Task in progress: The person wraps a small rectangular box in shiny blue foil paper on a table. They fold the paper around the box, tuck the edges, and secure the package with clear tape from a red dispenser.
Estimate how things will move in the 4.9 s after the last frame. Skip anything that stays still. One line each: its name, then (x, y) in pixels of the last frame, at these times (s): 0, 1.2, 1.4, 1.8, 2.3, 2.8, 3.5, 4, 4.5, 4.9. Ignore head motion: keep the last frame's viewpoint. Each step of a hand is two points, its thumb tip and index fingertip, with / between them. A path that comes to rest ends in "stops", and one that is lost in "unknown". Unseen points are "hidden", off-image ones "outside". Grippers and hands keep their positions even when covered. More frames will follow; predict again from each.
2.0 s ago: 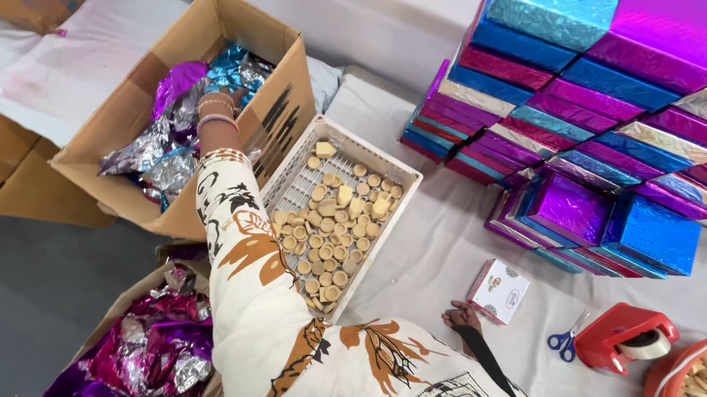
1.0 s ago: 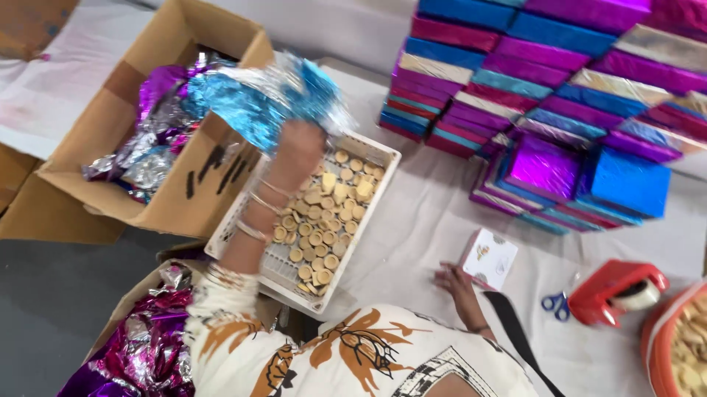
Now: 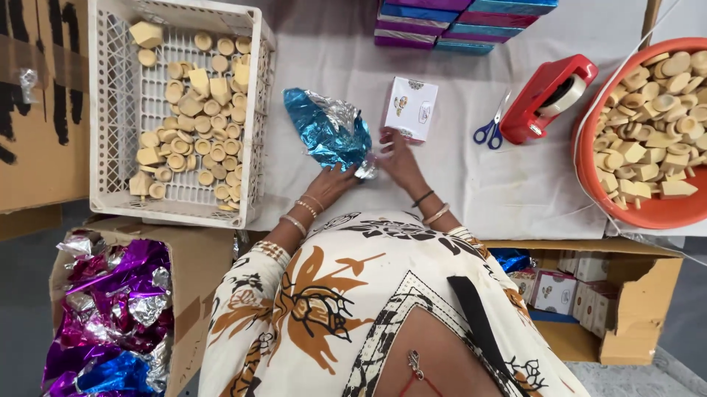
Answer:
blue and silver foil sheet: (329, 132) (392, 147) (388, 150) (378, 150) (380, 137) (345, 84) (378, 137) stops
left hand: (345, 184)/(354, 177) (358, 135)/(355, 126) (339, 118)/(336, 118) (321, 109)/(316, 110) (338, 120)/(337, 93) (377, 139)/(385, 115) (374, 153)/(389, 136) (372, 158)/(391, 139) (367, 161)/(391, 140) (368, 163)/(391, 140)
right hand: (372, 159)/(382, 131) (431, 134)/(431, 138) (437, 136)/(438, 136) (440, 138)/(440, 139) (431, 137)/(435, 127) (403, 106)/(416, 93) (431, 170)/(435, 146) (391, 111)/(384, 96) (387, 107)/(390, 110) (384, 109)/(389, 110)

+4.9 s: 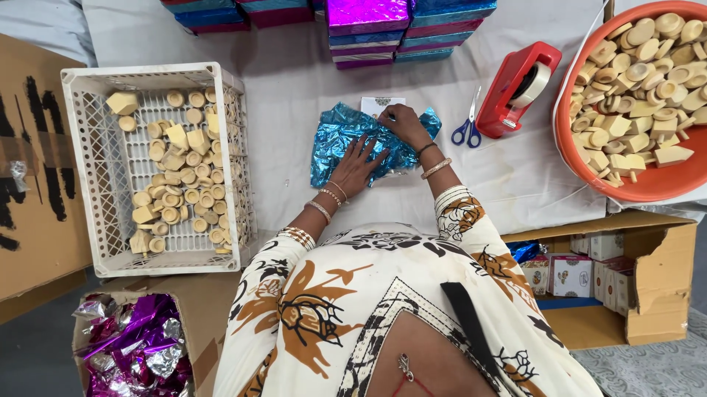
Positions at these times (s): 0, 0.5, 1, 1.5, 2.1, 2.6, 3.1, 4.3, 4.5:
blue and silver foil sheet: (373, 144) (373, 146) (372, 147) (363, 150) (374, 151) (365, 130) (375, 140) (367, 152) (351, 137)
left hand: (371, 174)/(389, 148) (371, 172)/(389, 149) (364, 151)/(375, 137) (362, 121)/(364, 118) (364, 118)/(355, 118) (379, 146)/(385, 127) (375, 190)/(387, 170) (379, 122)/(391, 108) (366, 110)/(367, 106)
right hand: (378, 119)/(383, 119) (378, 115)/(381, 112) (378, 117)/(379, 115) (377, 122)/(377, 118) (383, 117)/(385, 111) (391, 111)/(395, 107) (386, 113)/(395, 107) (390, 122)/(395, 115) (385, 146)/(399, 116)

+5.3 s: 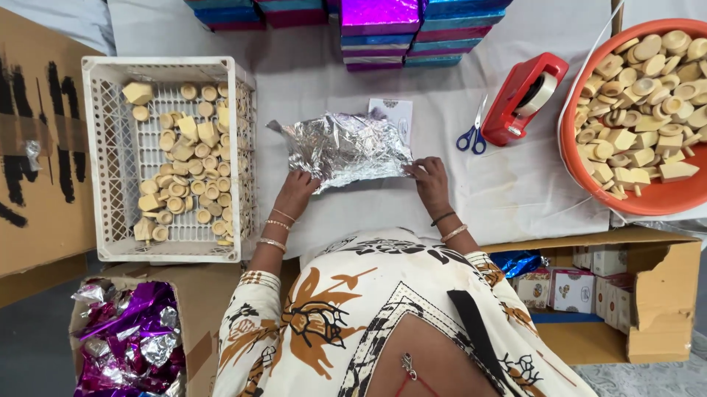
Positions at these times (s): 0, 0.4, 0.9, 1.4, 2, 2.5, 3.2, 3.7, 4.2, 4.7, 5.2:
blue and silver foil sheet: (345, 149) (352, 157) (356, 156) (358, 151) (357, 149) (361, 146) (364, 142) (364, 145) (367, 144) (374, 142) (377, 140)
small white printed box: (391, 119) (391, 119) (391, 119) (387, 111) (401, 122) (470, 112) (374, 129) (373, 131) (376, 135) (378, 139) (377, 117)
left hand: (310, 188)/(317, 183) (378, 182)/(379, 156) (388, 187)/(390, 150) (386, 188)/(392, 155) (381, 194)/(383, 161) (391, 179)/(398, 155) (394, 179)/(405, 168) (370, 196)/(372, 186) (354, 198)/(347, 201) (372, 135)/(359, 122) (366, 128)/(356, 105)
right hand: (416, 174)/(407, 166) (415, 193)/(404, 186) (405, 151)/(416, 131) (417, 102)/(409, 95) (408, 120)/(412, 111) (490, 116)/(497, 100) (386, 118)/(394, 112) (386, 122)/(390, 110) (384, 126)/(389, 111) (389, 135)/(392, 108) (412, 178)/(407, 134)

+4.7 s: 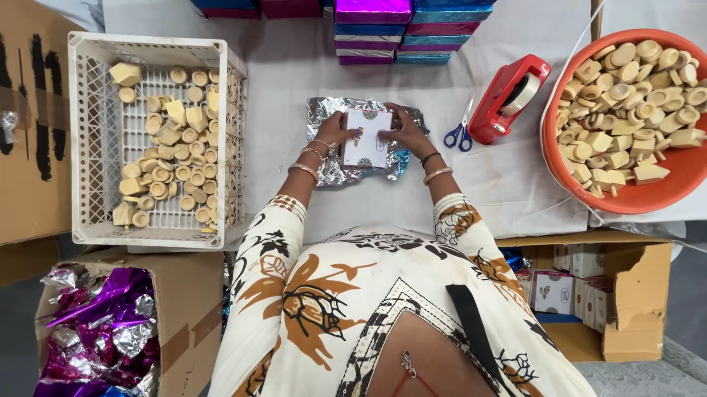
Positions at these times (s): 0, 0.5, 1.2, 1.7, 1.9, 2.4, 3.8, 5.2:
blue and silver foil sheet: (362, 141) (365, 140) (366, 141) (360, 137) (353, 134) (348, 133) stops
small white printed box: (367, 138) (367, 116) (370, 143) (369, 140) (368, 138) (360, 134) (359, 131) (353, 129)
left hand: (361, 134)/(347, 121) (355, 126)/(346, 102) (358, 174)/(368, 146) (357, 168)/(360, 145) (356, 168)/(357, 145) (356, 167)/(354, 147) (356, 162)/(361, 136) (352, 161)/(357, 138)
right hand: (378, 134)/(381, 107) (398, 179)/(395, 134) (396, 176)/(402, 140) (405, 169)/(411, 141) (384, 164)/(386, 134) (363, 161)/(361, 134) (376, 161)/(379, 142) (361, 172)/(365, 130)

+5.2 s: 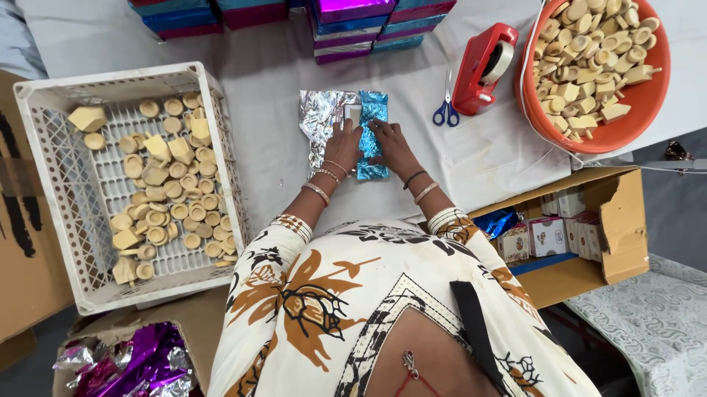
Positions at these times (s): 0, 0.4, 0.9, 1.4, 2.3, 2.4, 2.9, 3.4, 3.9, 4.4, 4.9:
small white printed box: (355, 124) (357, 129) (358, 131) (363, 129) (365, 131) stops
piece of clear tape: hidden hidden hidden hidden (486, 100) (485, 101) (484, 102) (484, 104) (412, 137) (369, 136) (368, 129)
left hand: (359, 156)/(360, 132) (361, 159)/(367, 109) (365, 161)/(363, 105) (368, 160)/(363, 102) (369, 161)/(365, 103) stops
right hand: (371, 164)/(368, 122) (374, 163)/(369, 125) (380, 167)/(378, 138) (505, 102)/(506, 100) (496, 95)/(495, 94) (492, 98)/(493, 98) (485, 105)/(491, 108) (487, 106)/(489, 108) (408, 137)/(418, 129) (368, 133)/(374, 127) (367, 135)/(371, 118)

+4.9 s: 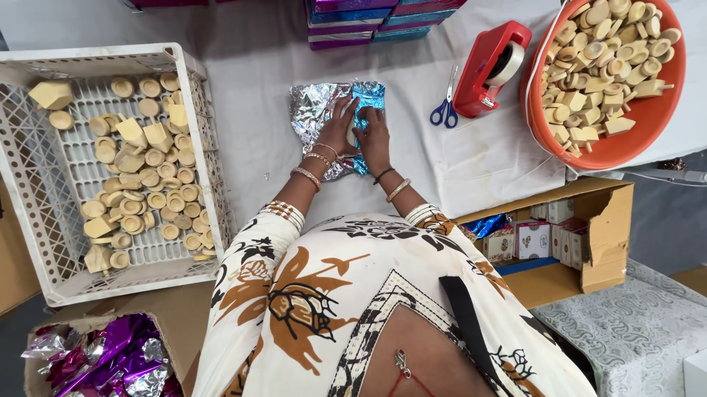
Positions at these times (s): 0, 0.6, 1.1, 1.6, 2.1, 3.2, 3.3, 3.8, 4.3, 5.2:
piece of clear tape: (357, 124) (359, 124) (366, 121) (366, 120) (362, 113) (361, 112) (361, 111) (363, 115) (361, 118) (374, 127)
left hand: (359, 152)/(359, 97) (360, 153)/(361, 95) (361, 152)/(361, 93) (356, 144)/(356, 96) (353, 110)/(353, 94) (353, 117)/(352, 96) (352, 115)/(351, 95) (350, 120)/(346, 88) (353, 125)/(335, 92) (372, 129)/(370, 125)
right hand: (355, 129)/(360, 112) (358, 125)/(360, 123) (369, 124)/(367, 120) (361, 133)/(366, 113) (367, 130)/(366, 110) (365, 132)/(366, 110) (365, 129)/(366, 109) (361, 128)/(367, 110) (359, 129)/(365, 111) (386, 132)/(384, 116)

